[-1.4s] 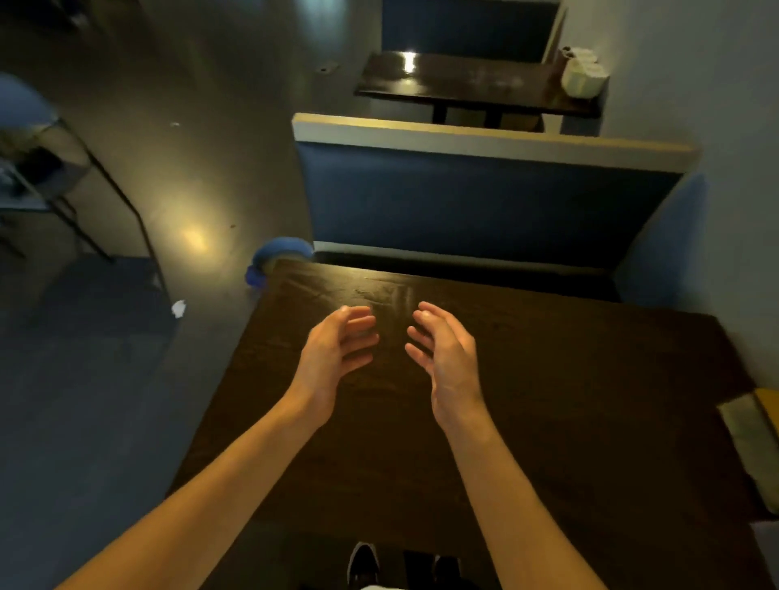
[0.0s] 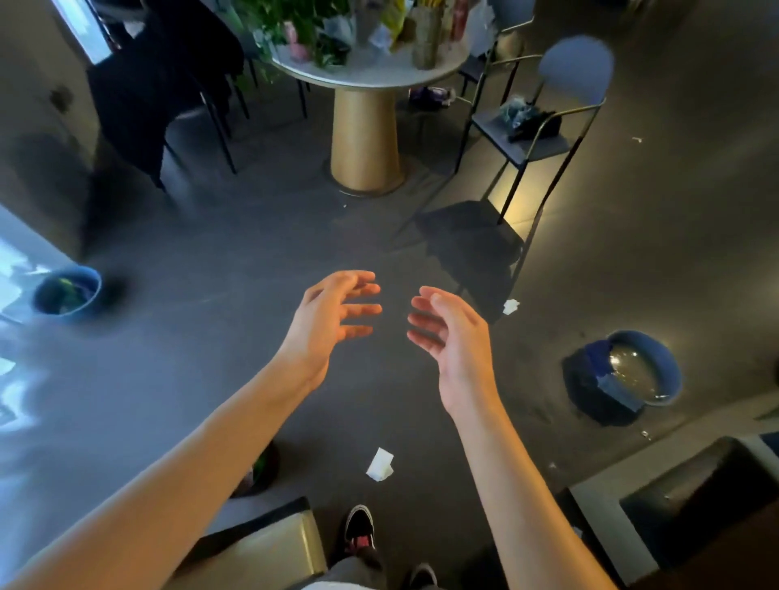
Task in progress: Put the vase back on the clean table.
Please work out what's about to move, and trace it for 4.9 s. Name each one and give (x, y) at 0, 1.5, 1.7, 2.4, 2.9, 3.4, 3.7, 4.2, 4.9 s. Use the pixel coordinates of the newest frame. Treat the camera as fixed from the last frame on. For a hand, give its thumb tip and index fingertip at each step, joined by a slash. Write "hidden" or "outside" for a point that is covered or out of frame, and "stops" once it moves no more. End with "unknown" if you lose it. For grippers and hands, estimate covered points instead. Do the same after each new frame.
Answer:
woven vase with dried wheat: (426, 34) (426, 34) (426, 34) (426, 34) (424, 34) (424, 13) (434, 18) (495, 32) (605, 199)
left hand: (348, 277)/(373, 279) outside outside outside/(410, 4) outside outside outside outside (622, 123)/(655, 127)
right hand: (432, 300)/(416, 294) outside outside outside/(445, 1) (426, 1)/(436, 3) outside outside outside (626, 122)/(654, 135)

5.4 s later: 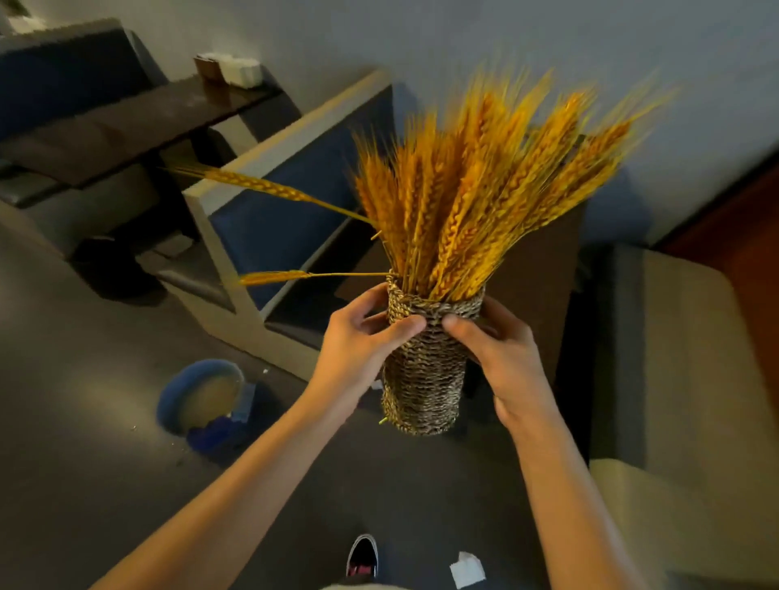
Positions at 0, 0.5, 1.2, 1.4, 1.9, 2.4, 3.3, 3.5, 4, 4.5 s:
woven vase with dried wheat: (428, 344) (557, 282) (629, 221) (599, 206) (568, 181) (558, 146) (514, 126) (511, 121) (497, 120) (497, 127)
left hand: (419, 322)/(409, 288) (569, 251)/(564, 230) (664, 180)/(642, 168) (631, 163)/(610, 154) (598, 138)/(577, 132) (582, 109)/(557, 108) (528, 91)/(510, 93) (520, 90)/(510, 89) (508, 86)/(499, 91) (509, 95)/(496, 102)
right hand: (445, 320)/(448, 291) (599, 247)/(594, 237) (670, 184)/(668, 172) (634, 171)/(627, 160) (597, 145)/(588, 138) (588, 106)/(574, 101) (529, 96)/(527, 87) (526, 86)/(518, 87) (511, 95)/(506, 92) (513, 97)/(507, 101)

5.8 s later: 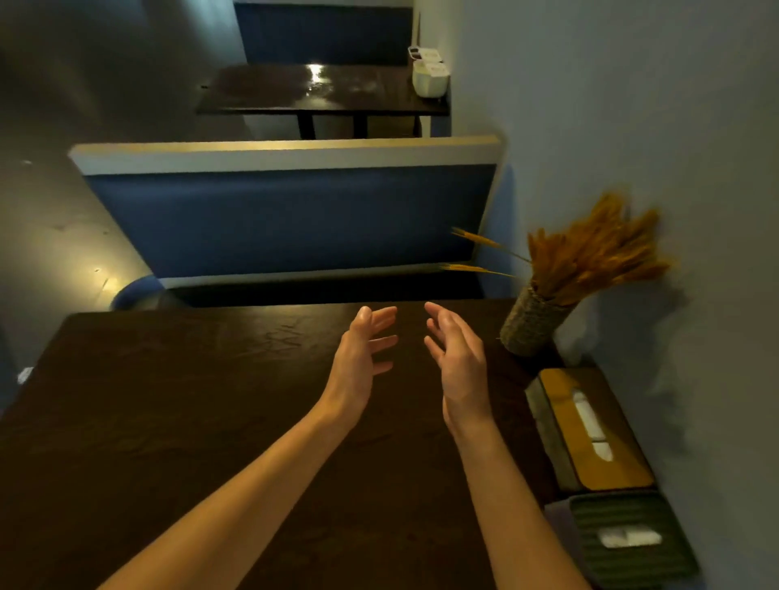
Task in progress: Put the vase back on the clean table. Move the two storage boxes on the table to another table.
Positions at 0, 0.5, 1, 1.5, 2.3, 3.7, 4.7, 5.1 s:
left hand: (367, 308)/(395, 304) outside outside unknown
right hand: (443, 310)/(426, 297) outside outside outside unknown

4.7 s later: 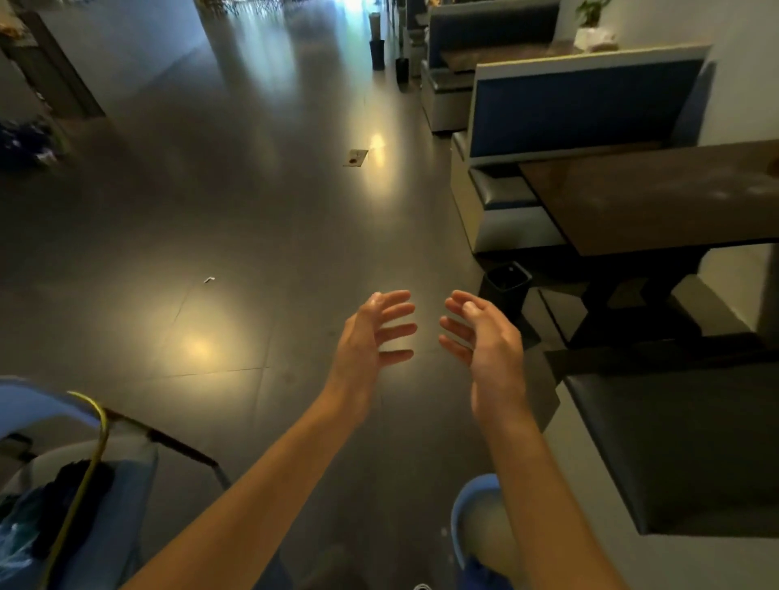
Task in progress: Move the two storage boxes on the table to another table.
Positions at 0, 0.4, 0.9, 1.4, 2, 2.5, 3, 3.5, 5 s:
left hand: (379, 294)/(413, 294) (463, 190)/(481, 204) (515, 125)/(532, 135) (613, 105)/(629, 116) (662, 84)/(677, 94) (677, 82)/(686, 93) (727, 103)/(738, 108) outside outside
right hand: (470, 305)/(453, 294) (526, 220)/(516, 212) (560, 153)/(559, 144) (655, 128)/(654, 119) (709, 97)/(706, 90) (711, 93)/(706, 88) (772, 107)/(766, 103) outside outside

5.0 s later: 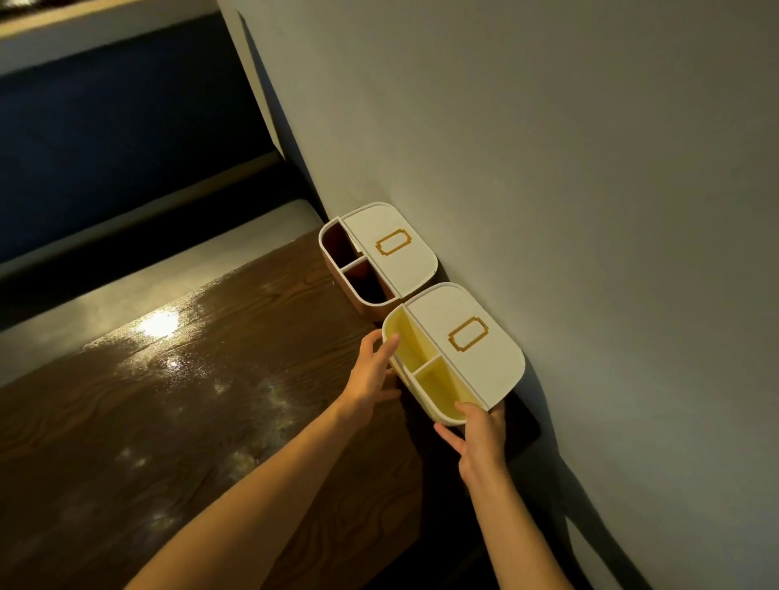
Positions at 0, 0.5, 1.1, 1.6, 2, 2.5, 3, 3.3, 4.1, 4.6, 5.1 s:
cream-yellow storage box with white lid: (452, 353) (374, 301) (223, 297) (232, 299) (216, 303) (193, 323) (51, 401) outside outside hidden hidden
brown storage box with white lid: (376, 259) (376, 259) (376, 259) (376, 259) (380, 257) (361, 262) (244, 312) (43, 427) outside outside hidden
left hand: (400, 330)/(389, 330) (308, 326)/(305, 303) (188, 340)/(180, 335) (198, 338)/(186, 336) (179, 345)/(174, 341) (154, 375)/(143, 368) outside outside outside unknown
right hand: (457, 404)/(483, 381) (412, 344)/(432, 316) (361, 301)/(390, 319) (368, 285)/(376, 299) (372, 285)/(379, 297) (357, 317)/(358, 309) (218, 389)/(245, 375) outside/(2, 536) outside outside unknown

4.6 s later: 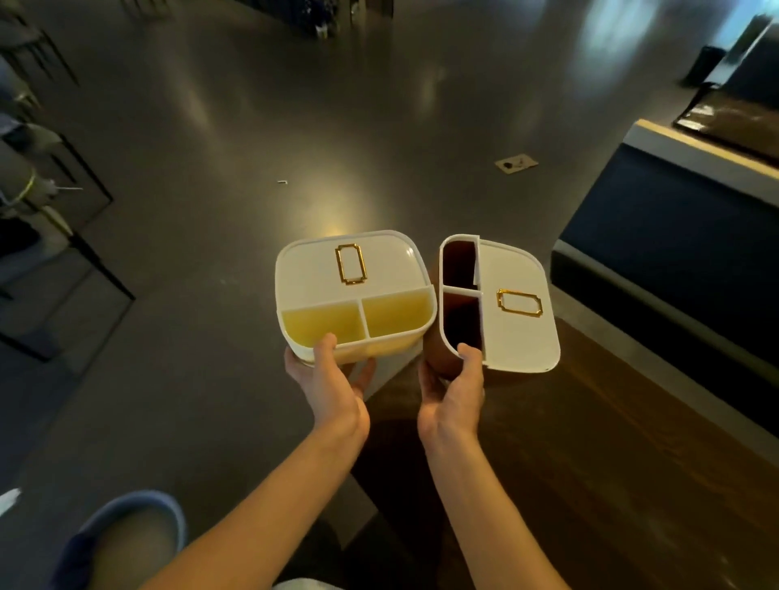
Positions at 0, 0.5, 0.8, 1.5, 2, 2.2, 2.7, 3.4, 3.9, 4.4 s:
cream-yellow storage box with white lid: (355, 296) (197, 199) (136, 172) outside outside outside outside outside outside outside
brown storage box with white lid: (493, 308) (272, 178) (210, 139) (6, 86) outside outside outside outside outside outside
left hand: (332, 334)/(299, 335) (173, 228)/(154, 232) (114, 201)/(96, 208) outside outside outside outside outside outside outside
right hand: (454, 341)/(458, 356) (269, 223)/(280, 230) (213, 188)/(230, 196) (32, 140)/(62, 147) outside outside outside outside outside outside

